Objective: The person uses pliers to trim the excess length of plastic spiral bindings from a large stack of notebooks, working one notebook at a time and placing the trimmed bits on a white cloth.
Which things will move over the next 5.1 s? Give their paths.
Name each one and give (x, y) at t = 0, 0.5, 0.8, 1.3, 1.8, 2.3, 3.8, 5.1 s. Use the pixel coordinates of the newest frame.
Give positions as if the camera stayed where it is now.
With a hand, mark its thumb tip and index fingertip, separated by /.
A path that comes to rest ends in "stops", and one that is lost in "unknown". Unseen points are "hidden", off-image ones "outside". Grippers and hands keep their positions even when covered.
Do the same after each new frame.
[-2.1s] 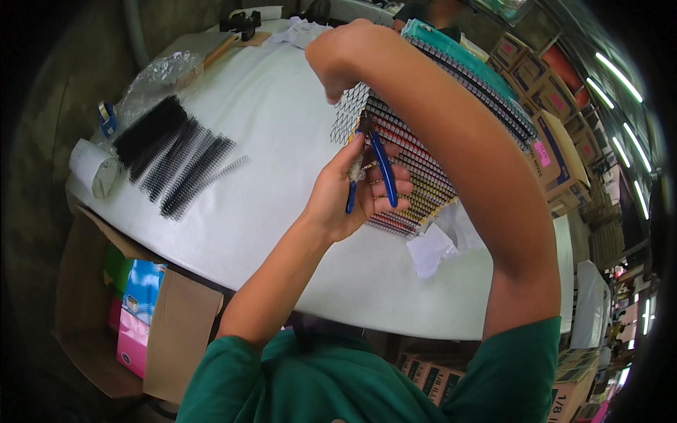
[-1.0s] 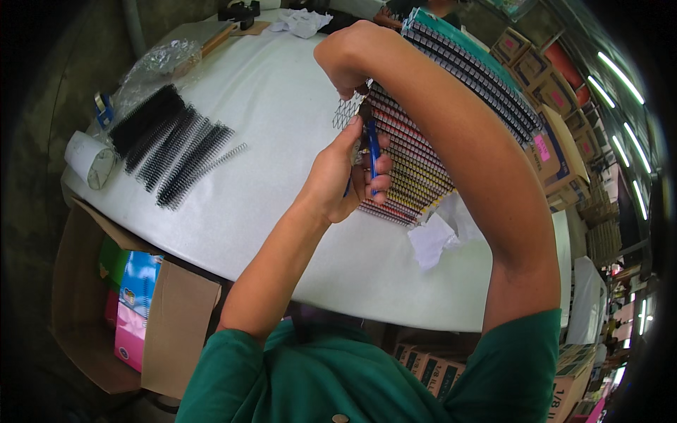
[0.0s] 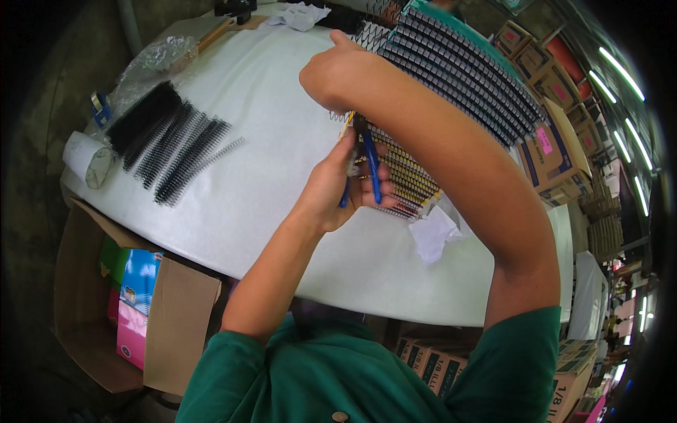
blue-handled pliers: (362, 154) (355, 161) (352, 160) (347, 166) (343, 168) (340, 167) (348, 157) (346, 135)
left hand: (344, 125)/(390, 148) (337, 133)/(380, 157) (329, 135)/(371, 159) (321, 137)/(360, 161) (332, 145)/(364, 169) (325, 145)/(364, 162) (330, 131)/(377, 149) (357, 132)/(351, 142)
right hand: (345, 97)/(338, 99) (345, 110)/(341, 107) (343, 109)/(341, 106) (340, 113)/(335, 113) (540, 151)/(551, 132) (478, 185)/(490, 175) (435, 145)/(505, 154) (436, 140)/(501, 149)

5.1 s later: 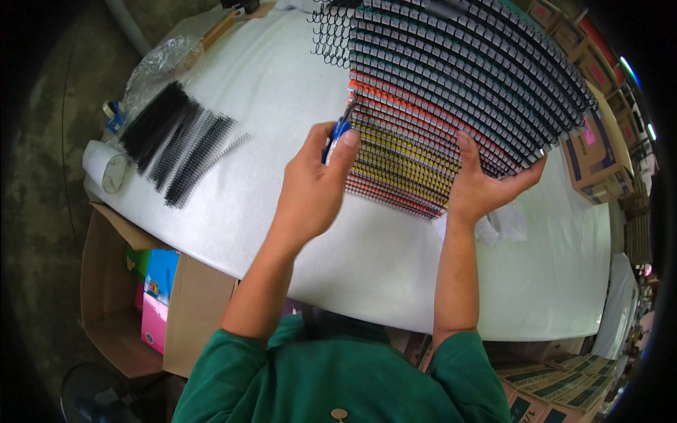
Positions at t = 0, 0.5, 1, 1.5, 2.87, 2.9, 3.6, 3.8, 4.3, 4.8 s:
blue-handled pliers: (341, 129) (343, 113) (332, 140) (395, 53) (378, 66) (385, 67) (372, 75) (384, 86) (384, 100) (365, 97)
left hand: (347, 126)/(353, 135) (355, 117)/(352, 131) (305, 112)/(372, 128) (354, 10)/(452, 45) (342, 25)/(437, 59) (349, 27)/(445, 64) (325, 30)/(408, 63) (349, 38)/(427, 74) (345, 55)/(428, 91) (329, 52)/(417, 82)
right hand: (457, 131)/(540, 144) (461, 128)/(541, 140) (514, 145)/(602, 173) outside outside outside outside (351, 9)/(346, 3) (345, 19)/(341, 12) (345, 17)/(344, 10)

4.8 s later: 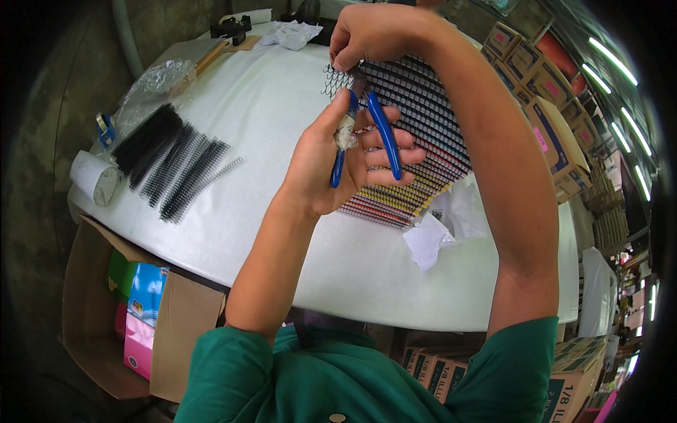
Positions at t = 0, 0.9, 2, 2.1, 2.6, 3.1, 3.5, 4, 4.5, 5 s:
blue-handled pliers: (361, 125) (353, 125) (352, 140) (349, 142) (349, 149) (348, 152) (347, 155) (330, 194) (305, 225) (354, 127)
left hand: (339, 92)/(395, 115) (330, 94)/(378, 118) (334, 108)/(383, 133) (333, 108)/(381, 134) (332, 117)/(376, 141) (320, 124)/(369, 148) (330, 121)/(375, 144) (310, 165)/(349, 191) (295, 205)/(321, 226) (325, 93)/(391, 120)
right hand: (346, 65)/(342, 58) (345, 62)/(345, 53) (340, 91)/(333, 80) (339, 90)/(332, 81) (344, 94)/(336, 89) (343, 94)/(336, 88) (342, 92)/(335, 90) (407, 71)/(393, 37) (458, 198)/(467, 186) (439, 57)/(444, 39)

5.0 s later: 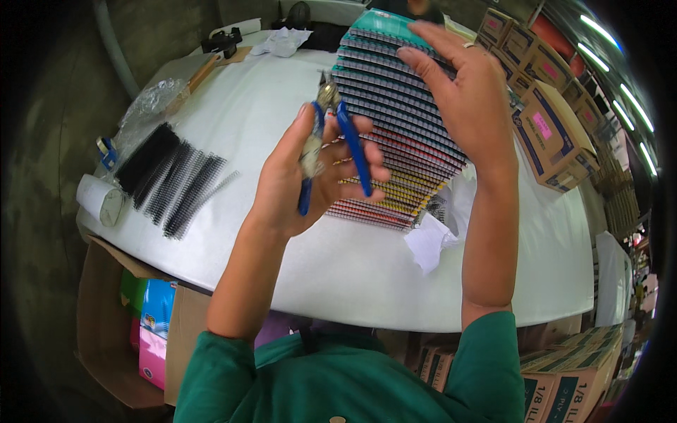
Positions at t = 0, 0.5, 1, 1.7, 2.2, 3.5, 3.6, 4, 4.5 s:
blue-handled pliers: (329, 135) (358, 97) (338, 103) (322, 99) (329, 80) (320, 119) (321, 119) (327, 130) (325, 114)
left hand: (295, 105)/(368, 123) (327, 64)/(397, 85) (345, 72)/(354, 108) (296, 61)/(369, 87) (335, 80)/(344, 102) (291, 90)/(365, 109) (296, 89)/(363, 114) (298, 101)/(362, 122) (334, 114)/(335, 130)
right hand: (409, 50)/(412, 30) (407, 50)/(409, 41) (401, 60)/(404, 45) (402, 55)/(403, 42) (404, 61)/(410, 45) (394, 74)/(409, 46) (395, 74)/(410, 46) (398, 91)/(412, 46) (396, 93)/(409, 46)

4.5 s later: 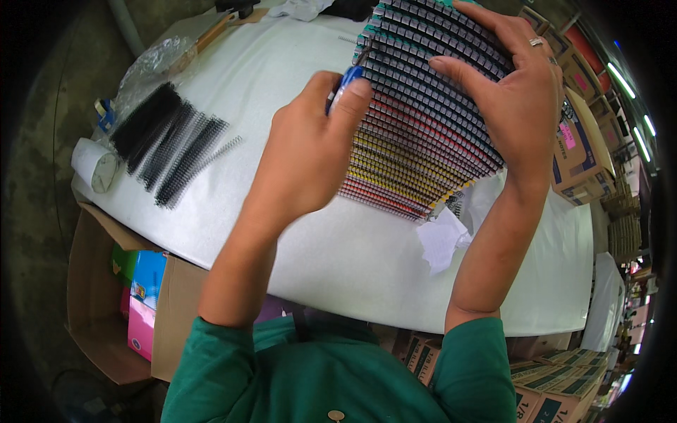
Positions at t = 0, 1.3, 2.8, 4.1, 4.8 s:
blue-handled pliers: (350, 79) (334, 118) (326, 132) (241, 189) (241, 189)
stack of spiral notebooks: (423, 114) (423, 114) (423, 114) (413, 105) (407, 97)
left hand: (364, 81)/(358, 101) (314, 79)/(381, 111) (327, 129)/(334, 133) (346, 199)/(326, 178) (321, 150)/(330, 136)
right hand: (443, 68)/(467, 17) (438, 93)/(467, 13) (444, 89)/(468, 3) (467, 111)/(433, 115) (446, 142)/(427, 146)

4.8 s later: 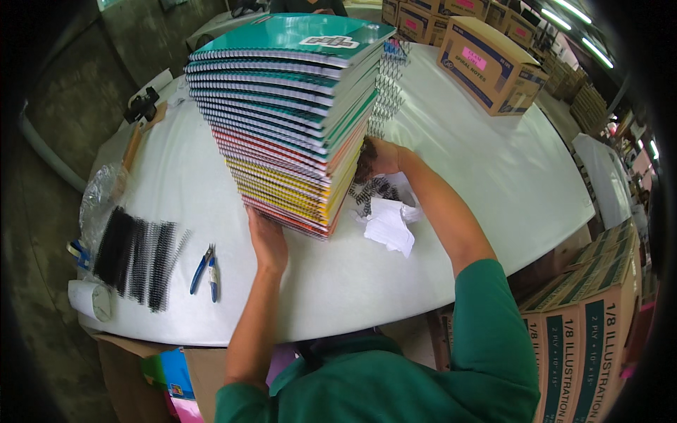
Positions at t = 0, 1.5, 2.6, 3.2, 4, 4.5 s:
stack of spiral notebooks: (296, 125) (313, 121) (313, 125) (308, 124) (285, 125) (289, 130)
white cloth: (387, 209) (391, 220) (378, 224) (383, 209) stops
left hand: (249, 208)/(257, 190) (257, 198)/(258, 185) (257, 197)/(258, 185) (257, 197)/(254, 186) (222, 176)/(238, 169) (261, 228)/(261, 215)
right hand: (357, 140)/(346, 151) (363, 207)/(378, 190) (364, 223)/(367, 219) (390, 148)/(378, 146) (333, 214)/(328, 198) (349, 124)/(331, 135)

